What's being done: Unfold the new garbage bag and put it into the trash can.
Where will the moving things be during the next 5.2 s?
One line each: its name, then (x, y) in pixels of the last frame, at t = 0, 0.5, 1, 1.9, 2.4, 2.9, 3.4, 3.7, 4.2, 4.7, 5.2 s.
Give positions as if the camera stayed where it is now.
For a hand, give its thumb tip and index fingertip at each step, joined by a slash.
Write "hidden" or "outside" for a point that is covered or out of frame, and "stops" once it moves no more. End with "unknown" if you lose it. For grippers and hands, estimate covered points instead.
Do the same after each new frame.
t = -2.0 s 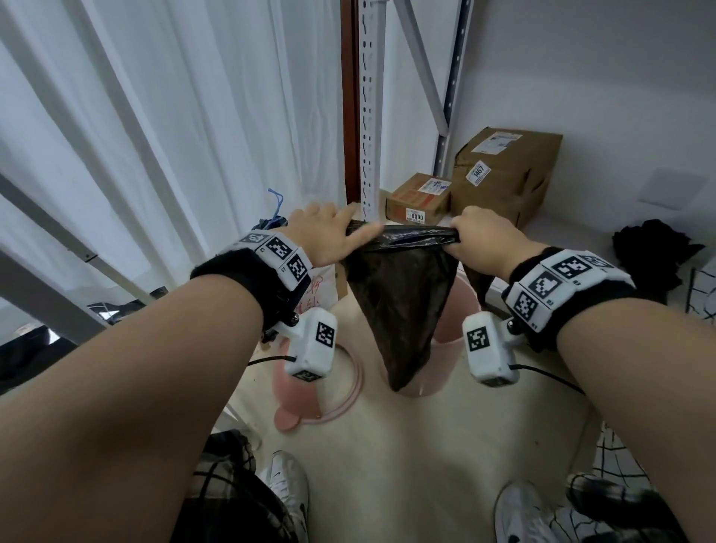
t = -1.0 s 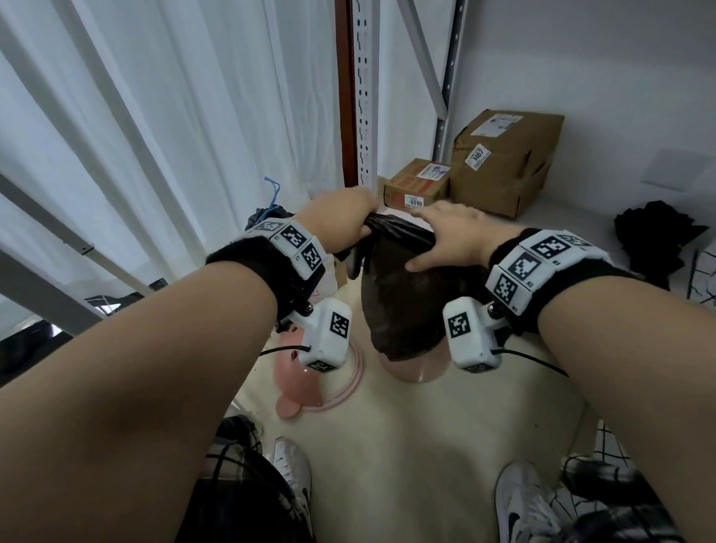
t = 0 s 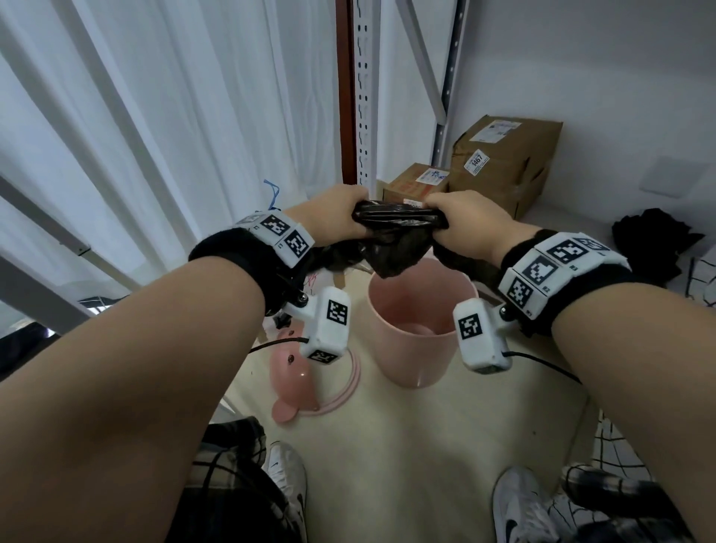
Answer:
new black garbage bag: (397, 235) (420, 261) (401, 255) (418, 223) (419, 266) (429, 231) (422, 275) (413, 299) (405, 307) (400, 298) (414, 299)
left hand: (371, 230)/(367, 217) (340, 230)/(341, 228) (385, 247)/(394, 223) (418, 200)/(430, 202) (399, 204)/(396, 200) (440, 193)/(441, 195) (426, 262)/(421, 248) (384, 285)/(367, 275) (394, 275)/(381, 267) (383, 270)/(375, 278) (435, 274)/(424, 269)
right hand: (432, 224)/(422, 221) (433, 252)/(439, 249) (402, 237)/(407, 240) (428, 194)/(417, 191) (467, 173)/(463, 173) (467, 170)/(452, 158) (446, 220)/(433, 217) (423, 268)/(415, 270) (425, 298)/(419, 290) (439, 273)/(443, 278) (430, 251)/(434, 267)

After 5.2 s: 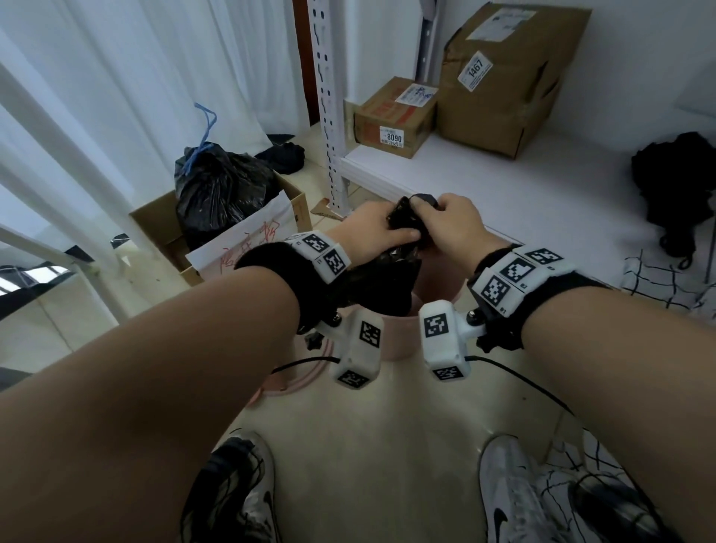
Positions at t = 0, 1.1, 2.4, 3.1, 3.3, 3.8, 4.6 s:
new black garbage bag: (392, 266) (401, 251) (395, 254) (402, 240) (416, 257) (420, 265) (391, 246)
left hand: (419, 233)/(405, 225) (383, 234)/(371, 245) (412, 202)/(401, 208) (366, 191)/(378, 173) (337, 212)/(353, 196) (379, 178)/(373, 179) (340, 208)/(344, 199)
right hand: (413, 200)/(418, 222) (430, 173)/(447, 187) (399, 212)/(418, 213) (451, 203)/(423, 192) (497, 228)/(481, 226) (427, 222)/(406, 192) (463, 219)/(466, 201)

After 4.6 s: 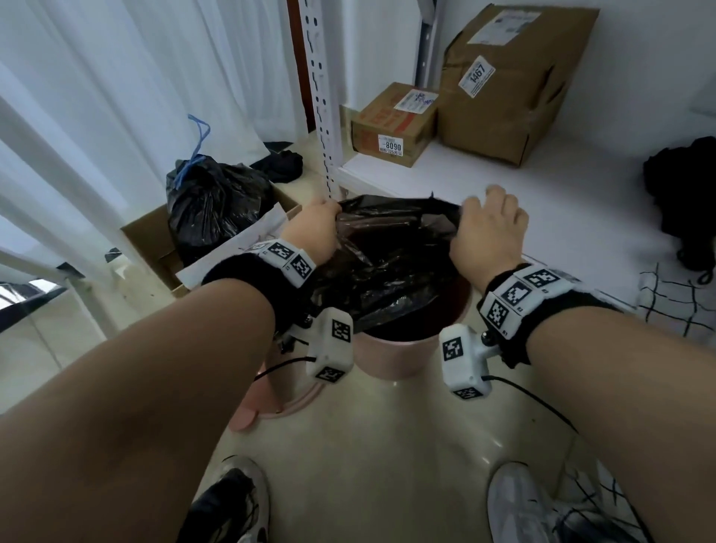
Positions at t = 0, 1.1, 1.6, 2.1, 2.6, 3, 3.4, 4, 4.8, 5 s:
new black garbage bag: (389, 264) (388, 288) (390, 269) (387, 245) (384, 266) (395, 260) (397, 310) (390, 328) (403, 339) (401, 338)
pink plastic trash can: (397, 330) (397, 330) (397, 330) (397, 330) (397, 330) (380, 302) (388, 322) (387, 336) (403, 345) (401, 343)
left hand: (335, 224)/(339, 214) (352, 258)/(328, 274) (344, 278)/(333, 288) (386, 280)/(383, 272) (339, 322)/(339, 316) (347, 270)/(327, 274) (340, 273)/(335, 262) (339, 263)/(341, 248) (353, 271)/(346, 265) (353, 268)/(344, 266)
right hand: (466, 235)/(468, 216) (447, 259)/(455, 266) (446, 287)/(458, 269) (435, 283)/(427, 273) (414, 309)/(420, 312) (348, 290)/(369, 310) (384, 338)/(398, 323) (433, 235)/(432, 237) (474, 271)/(462, 268) (466, 286)/(468, 306)

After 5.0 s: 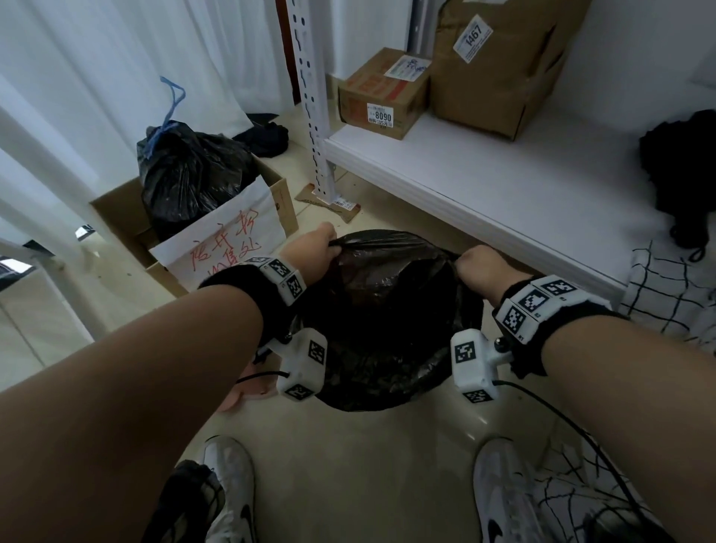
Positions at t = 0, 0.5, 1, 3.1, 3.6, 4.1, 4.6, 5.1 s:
new black garbage bag: (388, 317) (378, 315) (375, 258) (385, 257) (377, 255) (379, 261) (381, 267) (386, 270)
pink plastic trash can: (388, 322) (378, 321) (381, 303) stops
left hand: (339, 245)/(330, 242) (322, 236)/(327, 212) (373, 322)/(363, 306) (312, 249)/(319, 245) (327, 252)/(330, 245) (329, 275)/(337, 275) (365, 292)/(350, 301) (371, 278)/(372, 270)
right hand: (457, 264)/(458, 284) (434, 283)/(451, 264) (399, 255)/(409, 243) (449, 318)/(439, 321) (379, 260)/(367, 250) (396, 281)/(363, 236) (393, 262)/(390, 267) (441, 215)/(427, 220)

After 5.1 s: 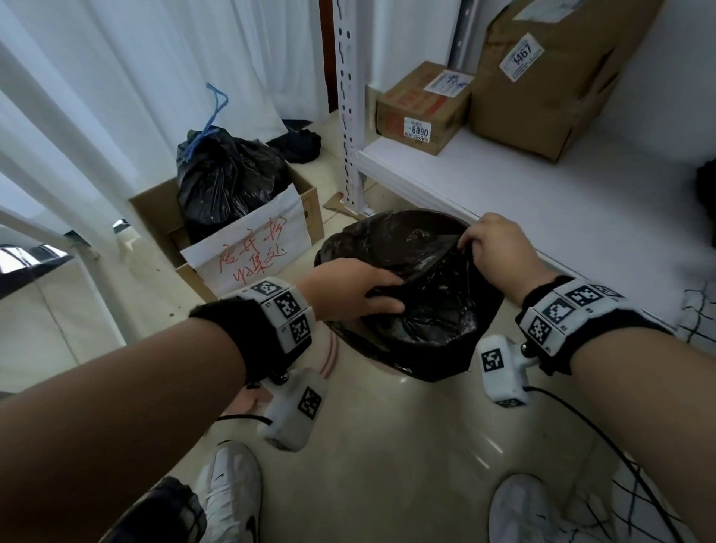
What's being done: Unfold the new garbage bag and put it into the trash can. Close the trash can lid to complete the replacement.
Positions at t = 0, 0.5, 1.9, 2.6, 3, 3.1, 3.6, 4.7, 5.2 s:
pink bear-face trash can lid: (282, 375) (282, 375) (282, 375) (282, 375) (282, 375) (282, 375) (282, 375) (271, 354) (267, 331)
left hand: (399, 301)/(400, 291) (393, 266)/(381, 260) (382, 274)/(369, 260) (336, 248)/(323, 270) (376, 260)/(371, 239) (400, 291)/(413, 282) (388, 298)/(381, 302) (267, 314)/(254, 299) (238, 299)/(235, 285)
right hand: (476, 239)/(460, 243) (478, 232)/(475, 194) (481, 263)/(478, 248) (469, 253)/(469, 234) (464, 301)/(495, 274) (463, 300)/(496, 265) (485, 275)/(488, 251) (333, 261)/(335, 258) (335, 260)/(333, 259)

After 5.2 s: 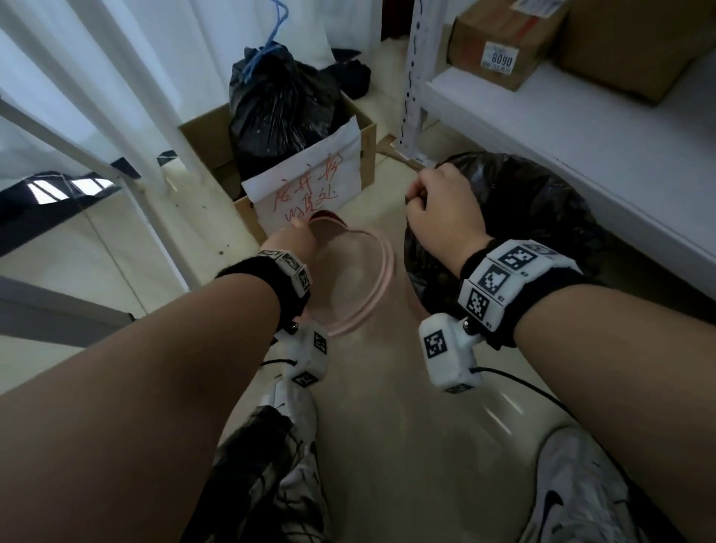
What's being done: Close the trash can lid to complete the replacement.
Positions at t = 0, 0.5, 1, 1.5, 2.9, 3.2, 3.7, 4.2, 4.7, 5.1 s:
pink bear-face trash can lid: (338, 269) (383, 121) (584, 179) (568, 179) (532, 210) (525, 207) (530, 202) (522, 198) (491, 192) (502, 190)
left hand: (300, 236)/(293, 222) (324, 29)/(332, 15) (528, 77)/(547, 38) (441, 155)/(423, 130) (436, 222)/(446, 185) (437, 219)/(412, 200) (443, 205)/(442, 215) (446, 195)/(438, 210) (414, 195)/(401, 222) (478, 119)/(476, 99)
right hand: (417, 197)/(412, 196) (468, 112)/(469, 116) (630, 140)/(617, 146) (638, 197)/(653, 139) (599, 216)/(608, 136) (563, 245)/(610, 171) (551, 248)/(615, 173) (551, 245)/(591, 208) (522, 230)/(560, 196) (570, 128)/(588, 91)

